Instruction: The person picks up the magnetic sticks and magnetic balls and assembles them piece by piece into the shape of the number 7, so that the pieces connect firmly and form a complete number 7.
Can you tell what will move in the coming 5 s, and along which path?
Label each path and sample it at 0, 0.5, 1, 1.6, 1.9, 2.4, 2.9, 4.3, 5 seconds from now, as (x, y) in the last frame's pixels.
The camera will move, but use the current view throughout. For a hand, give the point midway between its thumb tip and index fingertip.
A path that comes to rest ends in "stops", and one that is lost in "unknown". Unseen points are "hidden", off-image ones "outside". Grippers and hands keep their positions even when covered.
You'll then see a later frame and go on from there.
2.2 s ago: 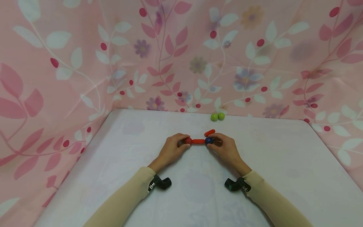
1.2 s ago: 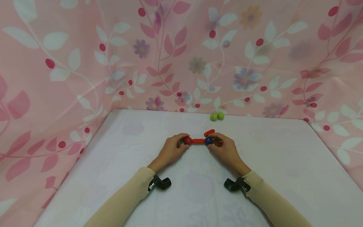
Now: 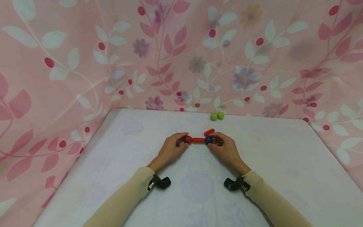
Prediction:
right hand: (208, 141) (208, 141) (212, 141) (213, 140) (213, 141) (213, 140) (219, 136) (216, 132) (209, 134)

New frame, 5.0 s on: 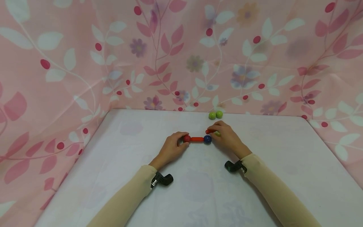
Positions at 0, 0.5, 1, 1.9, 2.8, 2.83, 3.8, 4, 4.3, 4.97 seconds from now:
right hand: (208, 133) (209, 133) (209, 131) (211, 131) (214, 130) (214, 130) (215, 132) (215, 132) (216, 132) (215, 136)

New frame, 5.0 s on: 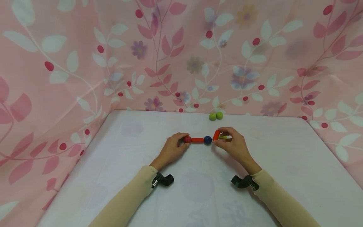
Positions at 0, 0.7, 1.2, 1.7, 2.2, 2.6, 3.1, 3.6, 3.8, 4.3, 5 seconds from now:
red magnetic stick: (216, 136) (215, 139) (213, 142) (211, 144) (208, 146) (207, 147) stops
right hand: (215, 136) (215, 141) (212, 143) (210, 146) (207, 148) (206, 149) stops

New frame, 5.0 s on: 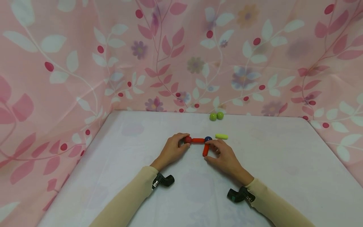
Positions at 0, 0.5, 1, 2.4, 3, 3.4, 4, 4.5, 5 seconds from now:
right hand: (205, 152) (206, 148) (209, 143) (219, 124) (220, 119) stops

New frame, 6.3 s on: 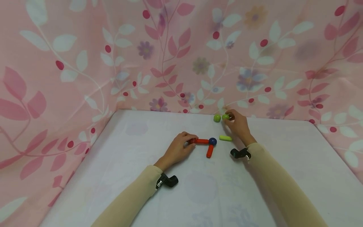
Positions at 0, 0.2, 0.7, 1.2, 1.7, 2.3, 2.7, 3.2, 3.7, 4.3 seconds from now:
green magnetic ball: (226, 117) (225, 119) (228, 121) (228, 126) (226, 133) (223, 142) (219, 148) (217, 152) (214, 154) (211, 157)
right hand: (225, 117) (225, 119) (227, 121) (227, 126) (225, 132) (222, 143) (218, 148) (215, 153) (213, 156) (211, 159)

